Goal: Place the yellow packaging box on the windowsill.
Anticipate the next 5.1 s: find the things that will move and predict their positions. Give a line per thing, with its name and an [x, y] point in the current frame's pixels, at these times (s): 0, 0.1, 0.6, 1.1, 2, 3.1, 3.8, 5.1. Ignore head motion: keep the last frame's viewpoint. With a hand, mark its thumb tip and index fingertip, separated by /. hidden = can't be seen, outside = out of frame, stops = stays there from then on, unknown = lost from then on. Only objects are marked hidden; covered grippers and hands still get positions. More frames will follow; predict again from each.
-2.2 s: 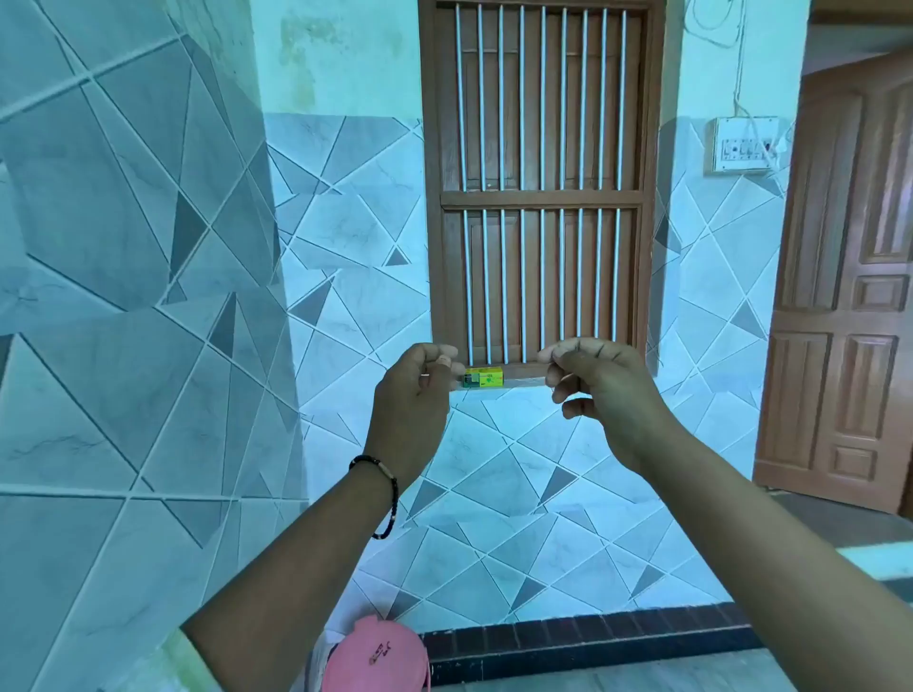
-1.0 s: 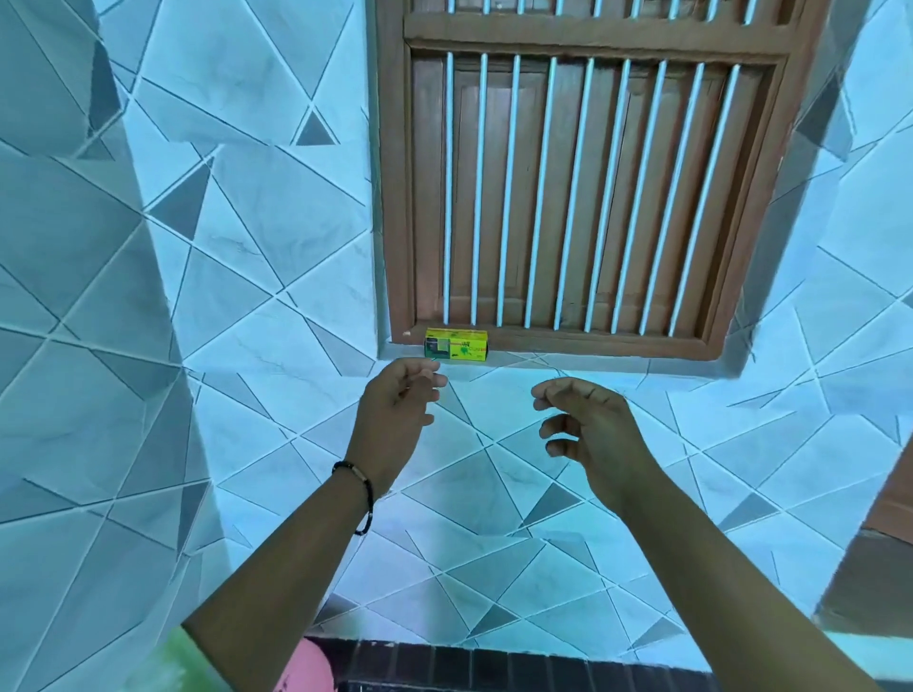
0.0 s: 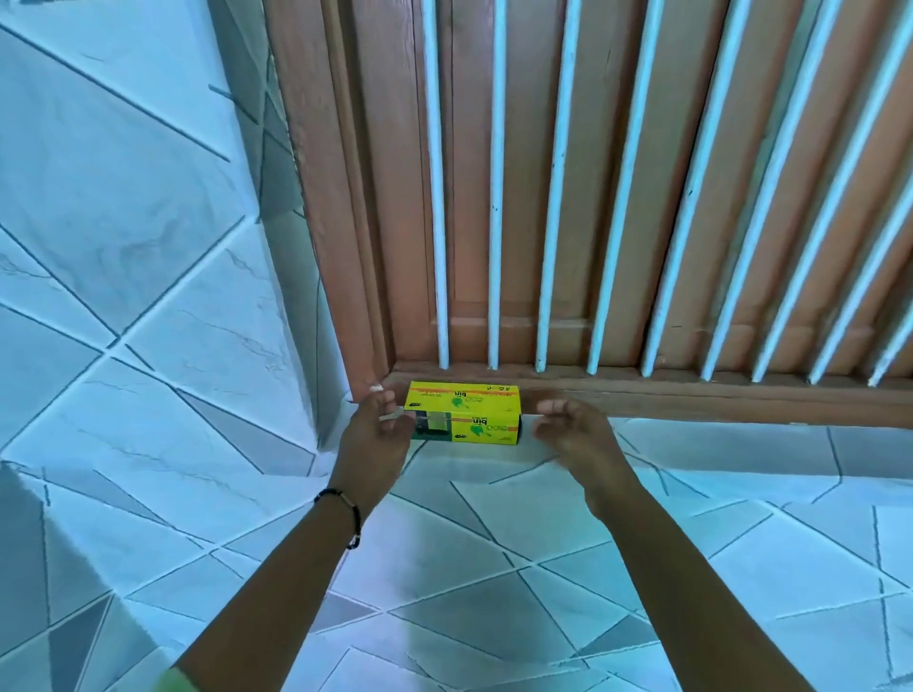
yellow garbage bag box: [462, 414] [464, 411] [459, 441] [425, 643] outside outside [378, 637] [440, 408]
roll of black garbage bags: hidden hidden hidden hidden hidden hidden outside [589, 691]
left hand: [415, 411]/[407, 397] [428, 403]/[429, 388] [417, 439]/[423, 421] [425, 645]/[413, 613] outside outside [401, 658]/[386, 640] [441, 403]/[445, 416]
right hand: [533, 427]/[534, 412] [513, 433]/[518, 410] [507, 480]/[510, 422] outside/[505, 642] outside outside outside outside

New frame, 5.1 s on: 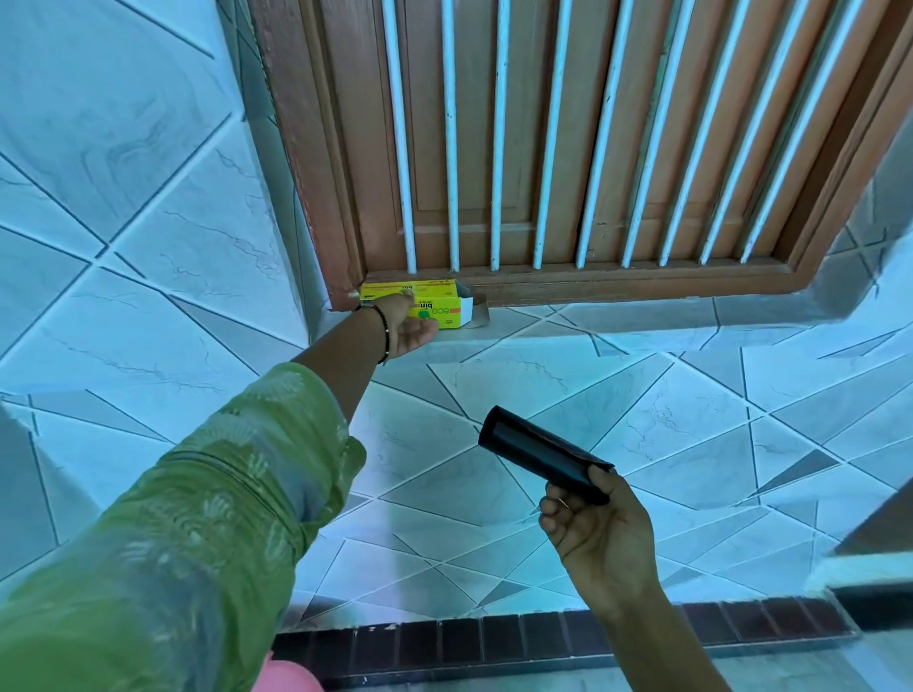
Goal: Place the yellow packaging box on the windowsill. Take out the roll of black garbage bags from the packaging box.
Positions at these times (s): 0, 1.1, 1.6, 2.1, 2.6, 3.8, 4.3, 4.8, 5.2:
roll of black garbage bags: [546, 457] [524, 562] [574, 595] [627, 614] [585, 623] [643, 539] [631, 556] [584, 577] [625, 580]
single black garbage bag: hidden hidden [483, 553] [458, 574] outside [446, 541] [422, 558] [495, 645] [469, 615]
left hand: [416, 295]/[419, 311] [487, 516]/[494, 536] [418, 505]/[430, 528] [315, 522]/[327, 546] [533, 547]/[519, 508] [383, 471]/[371, 484] [374, 488]/[359, 488] [529, 510]/[515, 545] [491, 506]/[482, 524]
right hand: [583, 468]/[559, 466] [509, 528]/[493, 523] [542, 541]/[527, 534] [585, 547]/[576, 543] [531, 554]/[534, 552] [621, 554]/[574, 507] [587, 533]/[564, 511] [547, 551]/[522, 533] [595, 551]/[550, 537]

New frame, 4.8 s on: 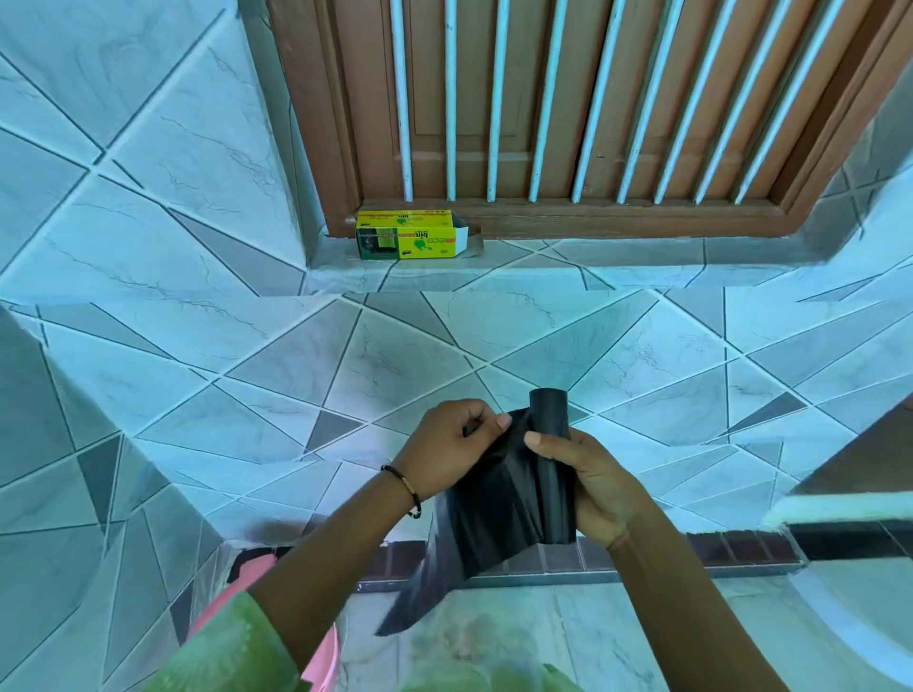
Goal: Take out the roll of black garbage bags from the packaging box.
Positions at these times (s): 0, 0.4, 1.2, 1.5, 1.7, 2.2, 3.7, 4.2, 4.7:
roll of black garbage bags: [552, 467] [585, 464] [591, 472] [583, 467] [579, 460] [584, 462] [545, 487] [546, 489] [548, 434]
single black garbage bag: [471, 521] [450, 496] [457, 505] [464, 509] [453, 516] [428, 520] [444, 541] [470, 564] [487, 515]
left hand: [508, 414]/[494, 442] [473, 409]/[465, 424] [479, 413]/[473, 424] [482, 415]/[479, 437] [483, 416]/[481, 435] [471, 411]/[472, 430] [500, 442]/[493, 461] [506, 410]/[497, 450] [508, 374]/[533, 388]
right hand: [520, 442]/[500, 434] [561, 436]/[524, 435] [552, 435]/[549, 423] [546, 436]/[545, 424] [541, 419]/[543, 411] [548, 419]/[548, 413] [502, 422]/[510, 434] [502, 424]/[487, 425] [522, 386]/[508, 386]

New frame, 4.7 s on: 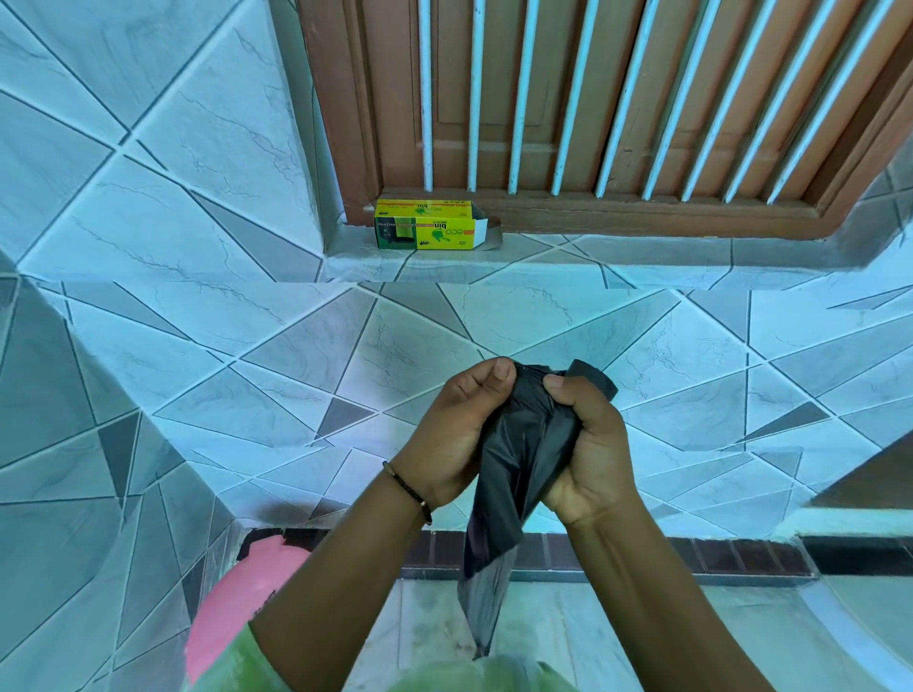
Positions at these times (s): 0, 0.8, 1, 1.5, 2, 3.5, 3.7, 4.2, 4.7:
roll of black garbage bags: [562, 435] [564, 437] [566, 434] [569, 431] [573, 435] [655, 388] [589, 390] [503, 396] [466, 398]
single black garbage bag: [496, 514] [489, 528] [491, 540] [497, 546] [480, 546] [405, 498] [428, 535] [431, 544] [399, 523]
left hand: [523, 371]/[548, 387] [520, 377]/[515, 426] [523, 376]/[528, 417] [515, 373]/[514, 419] [496, 374]/[521, 403] [445, 398]/[446, 383] [533, 435]/[528, 419] [473, 402]/[489, 380] [430, 373]/[457, 371]
right hand: [537, 385]/[523, 384] [525, 388]/[531, 395] [520, 387]/[538, 393] [526, 381]/[548, 393] [537, 379]/[555, 392] [655, 312]/[636, 319] [623, 324]/[583, 329] [528, 407]/[522, 380] [503, 396]/[497, 383]

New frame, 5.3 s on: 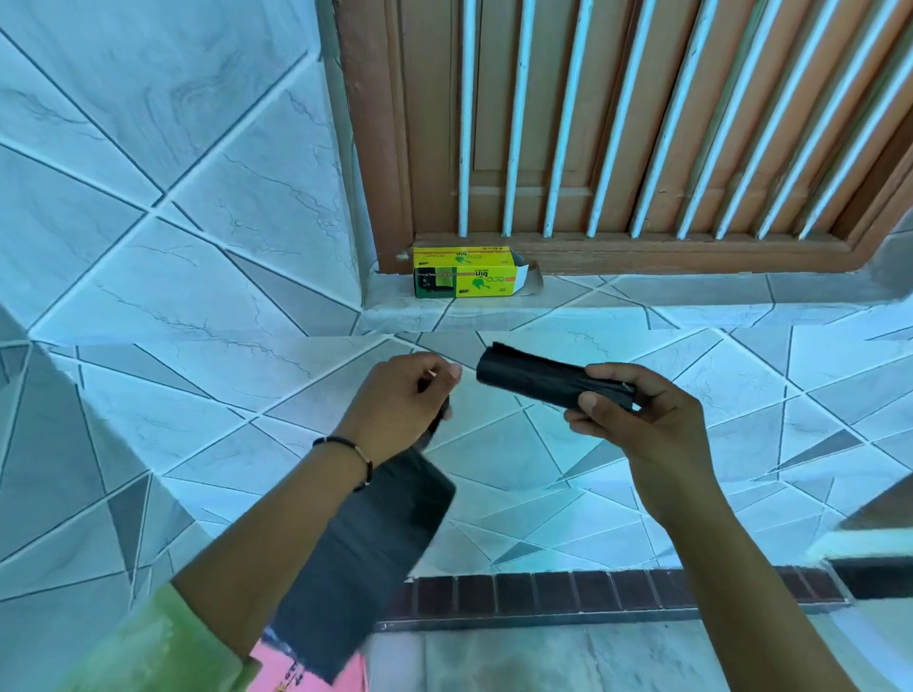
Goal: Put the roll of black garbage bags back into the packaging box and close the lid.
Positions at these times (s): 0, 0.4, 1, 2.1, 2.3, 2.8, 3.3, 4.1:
yellow garbage bag box: [468, 273] [467, 270] [462, 280] [478, 434] [498, 436] [493, 410] [526, 418] [513, 411]
roll of black garbage bags: [555, 381] [573, 314] [601, 285] [600, 470] [627, 455] [617, 431] [630, 424] [600, 411]
single black garbage bag: [368, 549] [370, 388] [452, 387] [459, 582] [462, 602] [488, 578] [494, 557] [498, 551]
left hand: [456, 361]/[458, 386] [465, 292]/[459, 245] [464, 302]/[459, 253] [487, 459]/[464, 401] [507, 463]/[483, 407] [507, 437]/[480, 387] [537, 438]/[522, 377] [521, 437]/[502, 376]
right hand: [583, 399]/[588, 373] [597, 325]/[600, 304] [630, 295]/[629, 281] [625, 510]/[611, 487] [659, 486]/[641, 466] [640, 467]/[628, 446] [628, 445]/[645, 392] [620, 427]/[629, 417]

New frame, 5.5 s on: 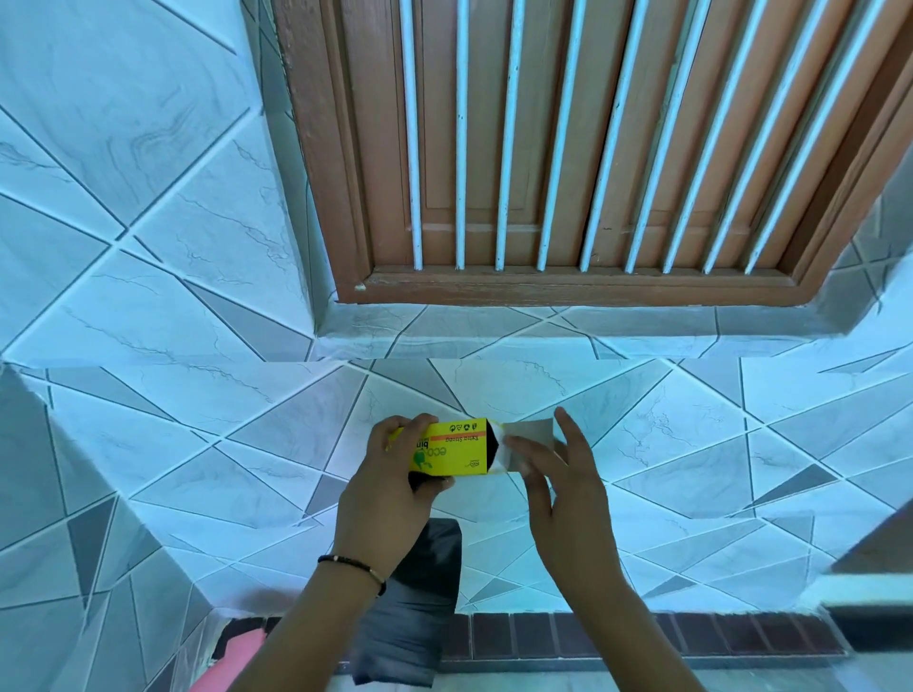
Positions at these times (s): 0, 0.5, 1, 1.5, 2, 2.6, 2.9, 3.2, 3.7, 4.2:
yellow garbage bag box: [444, 448] [457, 459] [463, 456] [472, 452] [463, 452] [465, 380] [444, 333] [441, 313] [443, 299] [444, 299]
single black garbage bag: [411, 596] [416, 602] [423, 602] [434, 594] [434, 595] [408, 536] [420, 502] [383, 474] [399, 425] [426, 420]
left hand: [445, 472]/[432, 413] [455, 482]/[445, 421] [462, 478]/[448, 417] [471, 473]/[455, 416] [465, 474]/[450, 413] [430, 400]/[424, 380] [411, 364]/[410, 343] [407, 320]/[408, 313] [404, 307]/[399, 299] [396, 337]/[409, 319]
right hand: [524, 463]/[502, 435] [505, 472]/[512, 443] [517, 467]/[514, 435] [532, 465]/[523, 432] [501, 468]/[509, 437] [522, 384]/[524, 380] [497, 341]/[496, 309] [487, 324]/[480, 309] [483, 312]/[493, 317] [474, 360]/[478, 351]

